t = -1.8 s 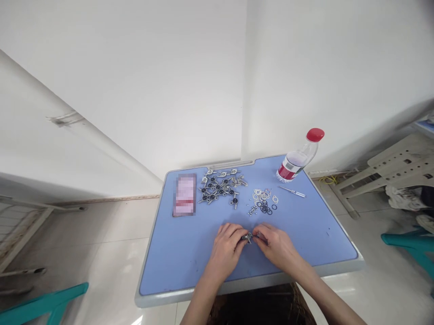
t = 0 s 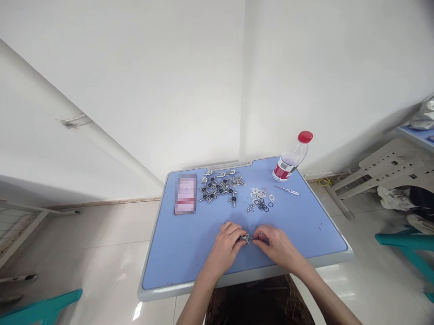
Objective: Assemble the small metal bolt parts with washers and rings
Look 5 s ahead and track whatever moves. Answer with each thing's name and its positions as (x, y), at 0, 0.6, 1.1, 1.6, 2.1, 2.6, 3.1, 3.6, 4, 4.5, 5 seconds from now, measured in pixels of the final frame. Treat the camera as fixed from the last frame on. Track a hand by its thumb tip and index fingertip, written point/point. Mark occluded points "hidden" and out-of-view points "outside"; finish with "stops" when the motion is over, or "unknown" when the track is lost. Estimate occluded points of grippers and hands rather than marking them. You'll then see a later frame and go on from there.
small metal bolt assembly: (246, 238) (244, 232) stops
red-handled screwdriver: (258, 239) (272, 208) (273, 202) (272, 200) (273, 200) (260, 207) (257, 213) (258, 213) (259, 210) (261, 213) (262, 208)
left hand: (246, 240)/(249, 238) (244, 234)/(247, 231) (244, 232)/(246, 229) (244, 232)/(246, 229) (244, 232)/(247, 229) (245, 231)/(248, 229) (245, 232)/(248, 230) (245, 232)/(249, 229) (245, 232)/(248, 229) (241, 234)/(248, 228) (236, 228)/(244, 222)
right hand: (257, 239)/(256, 241) (264, 184)/(262, 195) (269, 186)/(268, 198) (270, 186)/(268, 198) (273, 185)/(272, 198) (267, 189)/(265, 202) (258, 196)/(259, 210) (258, 197)/(260, 209) (260, 195)/(261, 207) (259, 197)/(263, 209) (264, 193)/(265, 204)

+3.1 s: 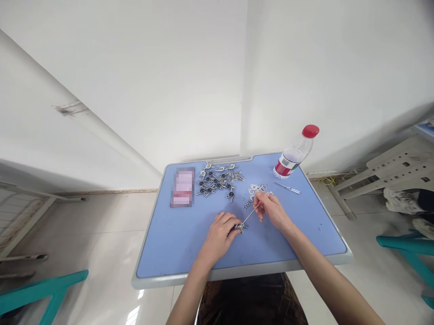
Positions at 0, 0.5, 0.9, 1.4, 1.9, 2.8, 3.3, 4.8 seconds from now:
red-handled screwdriver: (254, 210) (255, 210) (256, 207) (257, 211) (259, 205) (261, 201) stops
left hand: (240, 229)/(244, 226) (240, 228)/(244, 225) (240, 228)/(244, 225) (237, 230)/(243, 224) (231, 223)/(240, 218) (245, 213)/(247, 214) (245, 210)/(244, 211) (243, 206)/(244, 210)
right hand: (256, 193)/(256, 207) (255, 193)/(257, 206) (258, 191)/(258, 204) (257, 194)/(260, 206) (262, 190)/(262, 201) (263, 186)/(262, 197) (265, 185)/(262, 197) (268, 185)/(264, 197)

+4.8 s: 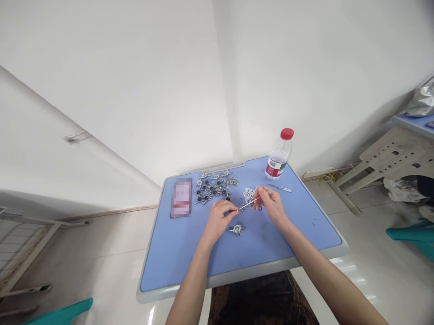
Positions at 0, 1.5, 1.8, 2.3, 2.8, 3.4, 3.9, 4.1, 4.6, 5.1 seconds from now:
red-handled screwdriver: (252, 202) (254, 201) (252, 202) (252, 206) (252, 206) (248, 215) (248, 221) (248, 219) (247, 208) (246, 210)
left hand: (238, 210)/(240, 213) (238, 234)/(238, 227) (239, 232)/(241, 226) (237, 230)/(239, 228) (235, 228)/(239, 226) (233, 230)/(240, 226) stops
right hand: (258, 187)/(256, 199) (261, 189)/(257, 199) (260, 190)/(256, 201) (257, 194)/(255, 207) (257, 194)/(255, 206) (246, 198)/(250, 210) (242, 205)/(247, 218) (244, 201)/(249, 215) (247, 193)/(250, 209) (247, 193)/(250, 208)

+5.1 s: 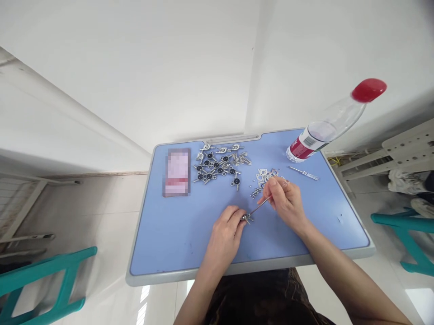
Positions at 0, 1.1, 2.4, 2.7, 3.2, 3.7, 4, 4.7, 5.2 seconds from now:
red-handled screwdriver: (265, 200) (262, 203) (259, 208) (257, 210) (253, 218) (255, 208) (257, 214) (260, 221) (258, 221)
right hand: (270, 178)/(268, 198) (264, 181)/(265, 200) (248, 216)/(257, 215) (250, 215)/(246, 202) (250, 220)/(242, 213) (246, 213)/(247, 188) (257, 210)/(247, 193) (268, 210)/(251, 203) (260, 213)/(250, 210)

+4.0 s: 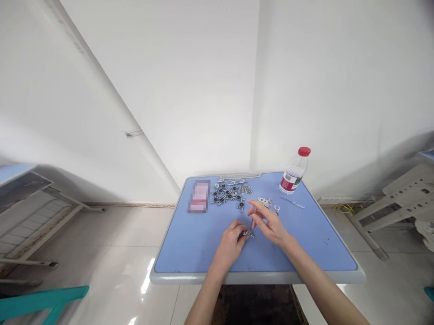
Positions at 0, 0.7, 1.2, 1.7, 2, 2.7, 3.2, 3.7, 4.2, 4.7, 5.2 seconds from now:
small metal bolt assembly: (248, 233) (247, 234) (248, 234) (247, 234) (248, 234) (248, 233) (248, 236) (249, 238) (252, 242) (250, 240) (249, 239)
red-handled screwdriver: (254, 218) (254, 218) (253, 219) (255, 220) (253, 219) (266, 209) (272, 207) (272, 210) (271, 210) (266, 212) (267, 212)
left hand: (246, 235)/(251, 233) (246, 235)/(251, 233) (246, 235)/(252, 233) (247, 235)/(252, 233) (246, 235)/(252, 233) (247, 236)/(250, 234) (247, 243)/(247, 230) (247, 238)/(253, 237) (248, 242)/(255, 243) (248, 241)/(253, 239) (248, 243)/(249, 236)
right hand: (254, 216)/(247, 203) (260, 213)/(248, 204) (255, 215)/(248, 210) (255, 216)/(251, 210) (255, 215)/(249, 209) (274, 201)/(271, 192) (276, 196)/(272, 190) (275, 195)/(272, 190) (273, 197)/(270, 191) (269, 199)/(266, 194) (268, 199)/(266, 194)

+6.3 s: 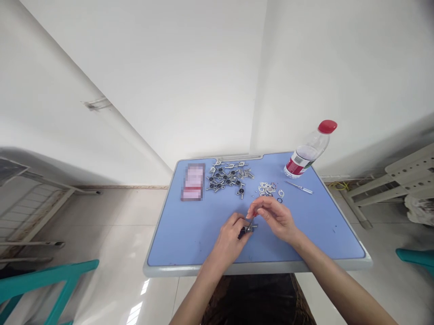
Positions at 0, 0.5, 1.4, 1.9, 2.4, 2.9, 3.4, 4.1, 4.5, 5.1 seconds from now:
red-handled screwdriver: (253, 217) (246, 219) (247, 217) (269, 204) (274, 198) (272, 191) (276, 187) stops
left hand: (250, 229)/(251, 229) (249, 230)/(252, 224) (248, 231)/(252, 223) (247, 231)/(251, 231) (247, 230)/(253, 230) (246, 229)/(253, 225) (245, 214)/(249, 214) (250, 195)/(254, 199) (257, 193)/(253, 193) (258, 193)/(253, 192)
right hand: (262, 211)/(254, 207) (250, 220)/(240, 215) (253, 218)/(240, 207) (277, 196)/(274, 186) (283, 191)/(280, 181) (281, 185)/(279, 177) (286, 179)/(284, 173) (286, 178)/(285, 172) (292, 177)/(292, 172) (293, 179)/(294, 176)

